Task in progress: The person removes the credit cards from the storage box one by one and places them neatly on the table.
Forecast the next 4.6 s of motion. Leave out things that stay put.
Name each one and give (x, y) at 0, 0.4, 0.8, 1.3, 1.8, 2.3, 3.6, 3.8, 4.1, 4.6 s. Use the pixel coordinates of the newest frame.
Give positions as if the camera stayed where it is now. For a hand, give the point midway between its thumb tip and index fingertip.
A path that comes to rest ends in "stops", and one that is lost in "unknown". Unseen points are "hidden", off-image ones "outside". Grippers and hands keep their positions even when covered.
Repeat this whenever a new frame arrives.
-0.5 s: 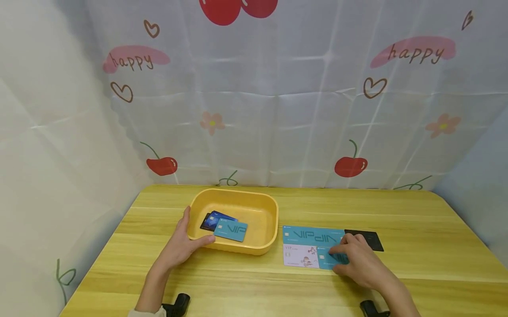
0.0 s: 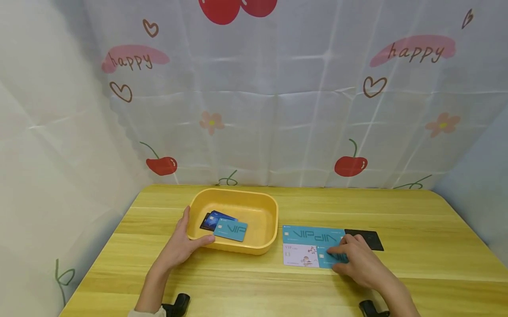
right hand: (331, 262) (319, 255) (305, 254) (296, 245) (279, 236) (259, 231) (233, 227) (231, 224) (229, 224) (226, 227)

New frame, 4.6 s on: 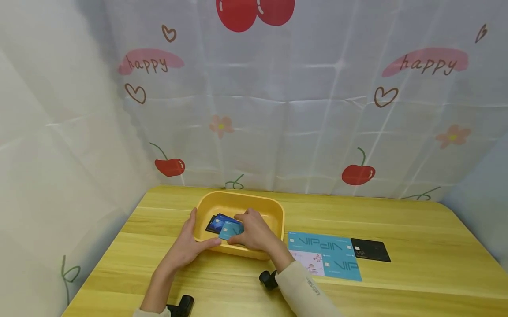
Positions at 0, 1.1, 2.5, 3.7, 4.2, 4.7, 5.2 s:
teal VIP card: (234, 232) (234, 230) (234, 225) (237, 223) (246, 229) (256, 237) (277, 247)
right hand: (232, 230) (233, 232) (234, 225) (238, 224) (245, 231) (255, 238) (274, 247)

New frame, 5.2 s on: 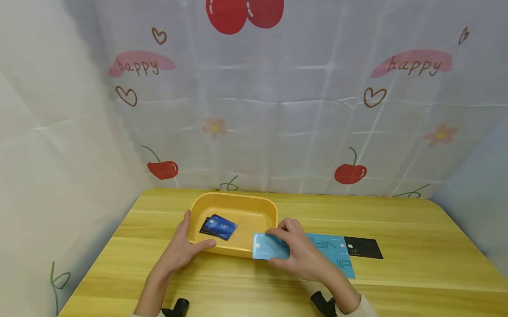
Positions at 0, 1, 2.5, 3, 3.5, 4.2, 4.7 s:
teal VIP card: (271, 247) (329, 267) (374, 276) (375, 274) (374, 273) (373, 269) (373, 269)
right hand: (268, 248) (322, 268) (368, 277) (370, 275) (371, 271) (368, 267) (367, 266)

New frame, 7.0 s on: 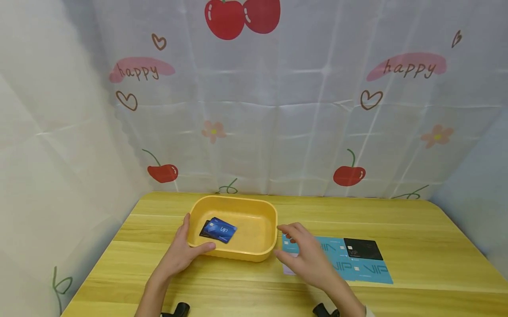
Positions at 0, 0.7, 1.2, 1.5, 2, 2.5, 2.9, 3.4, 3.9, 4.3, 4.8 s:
right hand: (276, 239) (251, 233) (243, 231) (240, 230) (236, 229) (231, 230) (230, 229) (227, 230) (223, 230) (224, 234) (225, 235)

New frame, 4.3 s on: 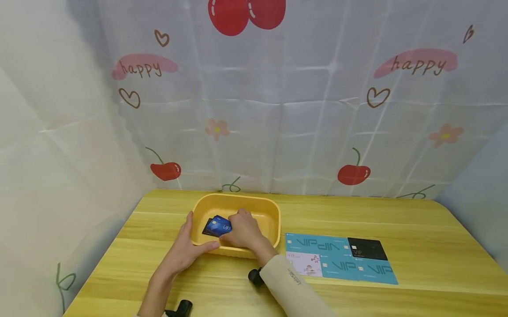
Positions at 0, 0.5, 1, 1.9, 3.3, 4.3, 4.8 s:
dark blue VIP card: (223, 226) (223, 226) (222, 228) (221, 225) (232, 229) (253, 249) (265, 261)
right hand: (227, 233) (228, 234) (230, 235) (227, 227) (239, 232) (260, 253) (272, 265)

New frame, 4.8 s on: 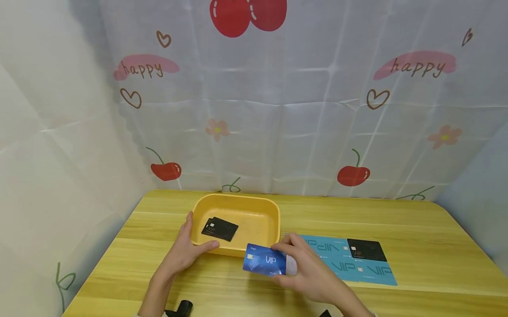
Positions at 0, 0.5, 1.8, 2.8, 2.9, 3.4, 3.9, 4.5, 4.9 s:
dark blue VIP card: (265, 261) (278, 266) (304, 291) stops
right hand: (272, 265) (283, 270) (308, 296) (310, 296) (310, 295) (308, 292) (309, 291) (308, 287) (303, 282)

